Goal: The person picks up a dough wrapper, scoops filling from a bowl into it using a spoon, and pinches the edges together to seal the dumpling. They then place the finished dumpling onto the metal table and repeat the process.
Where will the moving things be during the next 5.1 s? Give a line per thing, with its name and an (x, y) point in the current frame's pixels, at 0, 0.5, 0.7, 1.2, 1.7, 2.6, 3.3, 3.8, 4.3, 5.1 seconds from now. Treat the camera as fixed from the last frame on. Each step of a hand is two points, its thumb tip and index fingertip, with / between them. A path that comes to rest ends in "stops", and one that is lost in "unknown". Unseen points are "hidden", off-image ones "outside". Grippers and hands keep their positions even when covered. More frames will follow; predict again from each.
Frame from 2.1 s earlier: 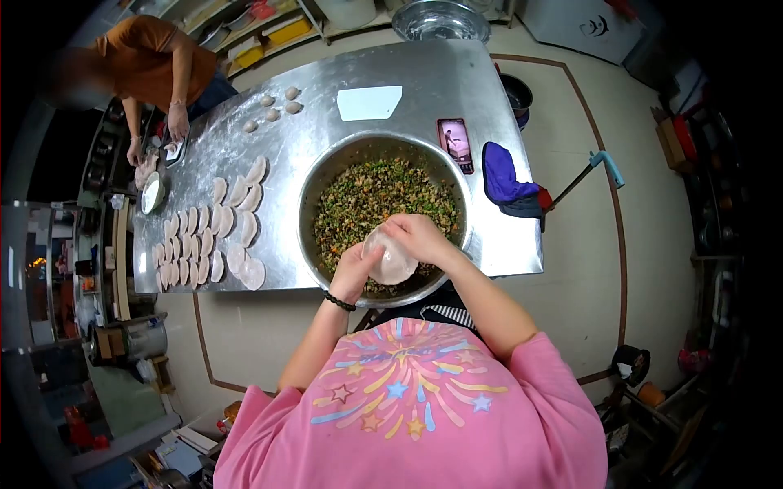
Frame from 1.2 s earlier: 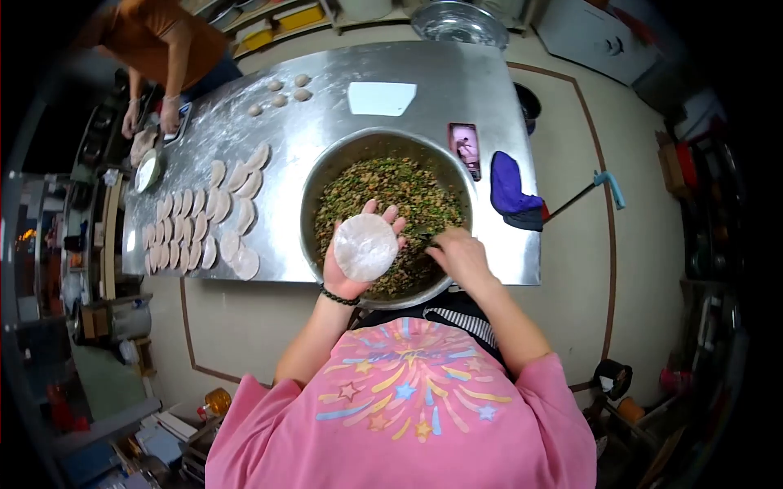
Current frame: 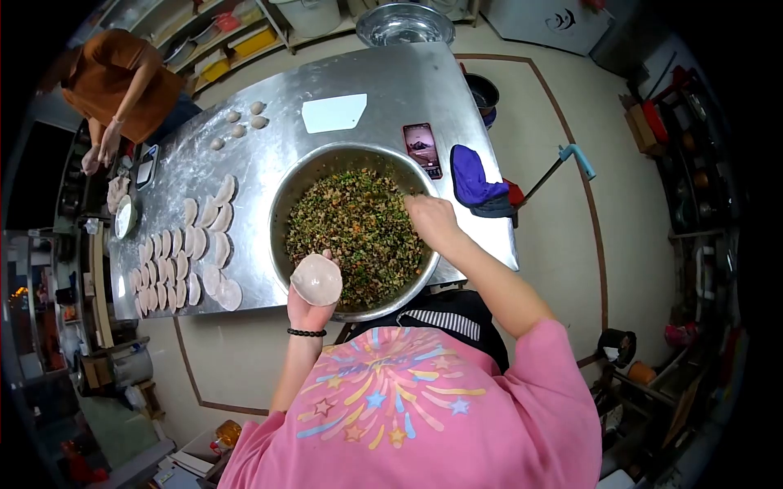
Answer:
round dough wrapper (dumpling): (317, 280) (317, 285) (326, 291) (349, 266) (338, 247) (341, 253) (327, 250) (346, 252) (356, 264) (351, 267)
metal spoon: (388, 244) (367, 238) (374, 247) (369, 236) (345, 229) (338, 257) (344, 237) (404, 247) (440, 259) hidden
left hand: (299, 269)/(312, 253) (297, 281)/(313, 263) (304, 283)/(324, 270) (324, 252)/(341, 239) (312, 234)/(336, 223) (314, 237)/(342, 227) (300, 239)/(325, 223) (308, 234)/(345, 224) (324, 245)/(354, 234) (358, 286)/(349, 250)
right hand: (415, 209)/(415, 210) (382, 238)/(379, 237) (381, 246)/(379, 250) (385, 238)/(381, 238) (390, 237)/(370, 225) (390, 253)/(365, 245) (401, 239)/(380, 228) (428, 256)/(421, 249) (376, 290)/(370, 287) (383, 282)/(381, 246)

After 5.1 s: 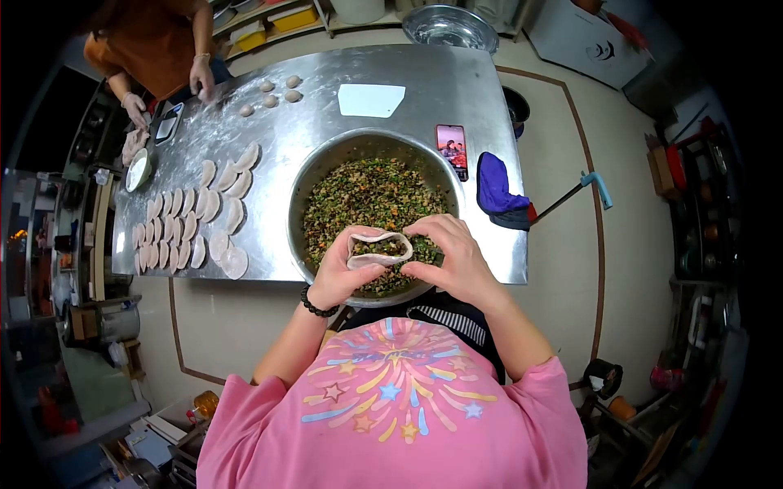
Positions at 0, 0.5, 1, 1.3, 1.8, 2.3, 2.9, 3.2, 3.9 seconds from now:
round dough wrapper (dumpling): (378, 249) (379, 252) (376, 250) (376, 251) (377, 256) (378, 257) (381, 259) (384, 261) (386, 265)
left hand: (381, 269)/(377, 233) (381, 269)/(378, 233) (378, 268)/(374, 234) (378, 270)/(374, 236) (381, 276)/(379, 241) (383, 274)/(383, 239) (388, 277)/(388, 245) (389, 279)/(390, 246) unknown
right hand: (408, 269)/(412, 233) (411, 265)/(415, 248) (409, 256)/(413, 242) (412, 257)/(416, 247) (411, 264)/(416, 255) (408, 268)/(414, 256) (405, 269)/(413, 254) (407, 270)/(413, 258) (412, 272)/(417, 261)

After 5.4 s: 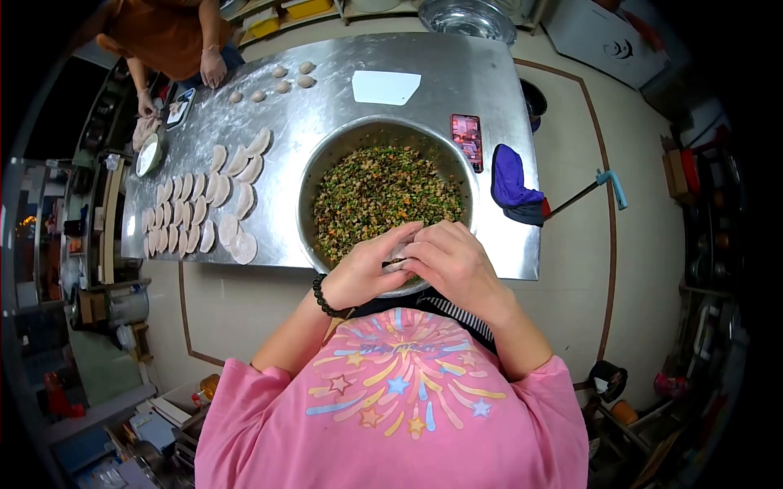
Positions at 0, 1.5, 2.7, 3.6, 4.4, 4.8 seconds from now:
round dough wrapper (dumpling): (395, 262) (392, 240) (405, 252) hidden (408, 276) (408, 265)
left hand: (410, 274)/(416, 227) (397, 255)/(406, 226) (413, 266)/(419, 246) (416, 275)/(425, 251) (412, 267)/(415, 268) (406, 252)/(417, 259)
right hand: (416, 264)/(419, 257) (420, 250)/(425, 238) (421, 262)/(427, 251) (418, 269)/(424, 258) (427, 255)/(438, 257) (426, 253)/(441, 256)

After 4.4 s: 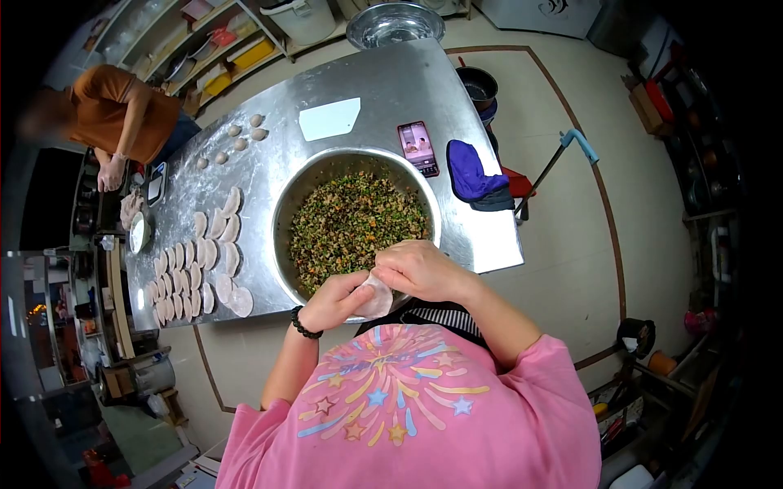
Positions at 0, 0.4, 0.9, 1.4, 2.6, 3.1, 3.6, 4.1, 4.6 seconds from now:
round dough wrapper (dumpling): (374, 297) (373, 287) (366, 276) (360, 270) (331, 252) (248, 242) stops
round dough wrapper (dumpling): (225, 290) (225, 290) (225, 290) (225, 290) (225, 290) (225, 290) (225, 290) (224, 289) (321, 277)
left hand: (372, 289)/(379, 288) (365, 276)/(379, 279) (351, 261)/(375, 267) (342, 261)/(367, 253) (322, 256)/(331, 239) (250, 240)/(255, 239) (218, 279)/(214, 278) (226, 289)/(220, 285) (300, 265)/(314, 266)
right hand: (379, 275)/(393, 273) (378, 273)/(396, 272) (379, 275)/(395, 275) (376, 273)/(389, 275) (351, 281)/(360, 285) (376, 266)/(380, 281) (374, 269)/(378, 285) (366, 278)/(372, 289) (332, 262)/(336, 266)

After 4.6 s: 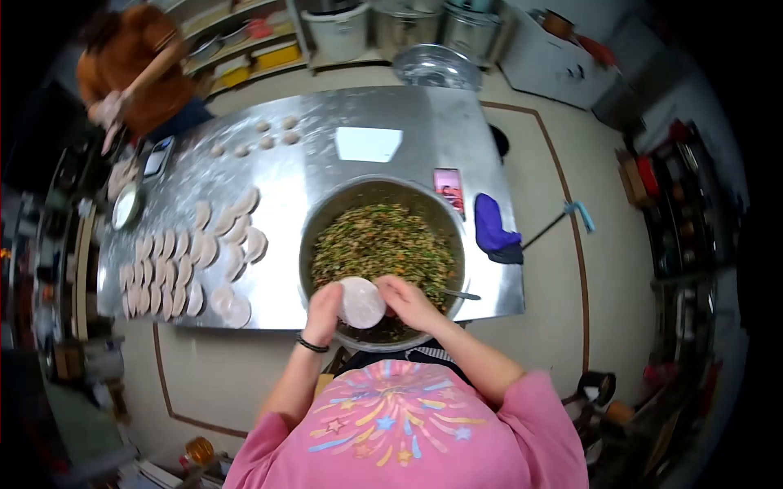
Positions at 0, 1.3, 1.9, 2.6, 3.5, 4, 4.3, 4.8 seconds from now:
round dough wrapper (dumpling): (360, 302) (408, 309) (404, 310) (407, 313) (409, 313) (411, 311) stops
left hand: (334, 286)/(346, 289) (386, 296)/(388, 302) (382, 296)/(384, 298) (385, 295)/(389, 297) stops
right hand: (379, 288)/(378, 293) (404, 287)/(399, 285) (401, 294)/(398, 290) (400, 298)/(397, 292) (406, 297)/(402, 292) (407, 293)/(404, 289) stops

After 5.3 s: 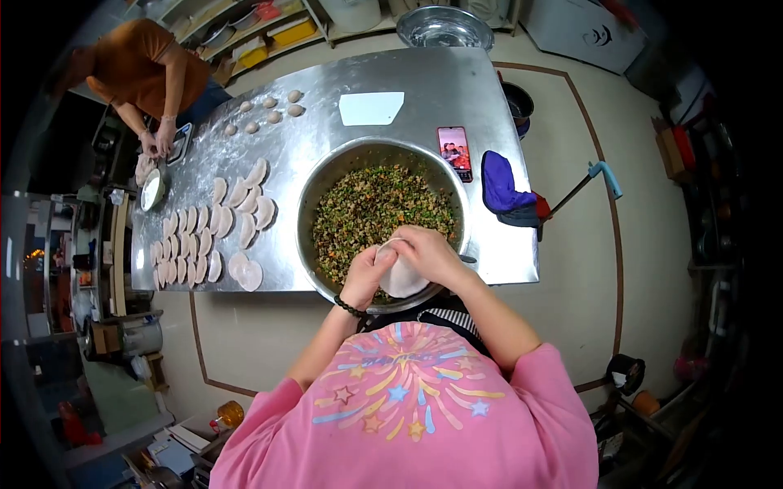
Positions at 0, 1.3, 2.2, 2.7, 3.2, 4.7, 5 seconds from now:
metal spoon: (466, 258) (430, 197) (369, 229) (365, 248) (383, 234) (395, 221) (386, 257)
round dough wrapper (dumpling): (401, 270) (347, 277) (368, 242) (358, 237) (362, 243) (370, 244) (374, 243)
left hand: (390, 250)/(398, 247) (331, 263)/(347, 249) (349, 224)/(370, 215) (335, 222)/(359, 212) (341, 225)/(364, 216) (349, 226)/(373, 216) (350, 226)/(373, 214)
right hand: (395, 245)/(395, 242) (438, 215)/(437, 214) (417, 237)/(398, 225) (423, 250)/(399, 243) (436, 246)/(416, 236) (445, 238)/(430, 223) (428, 269)/(409, 257)

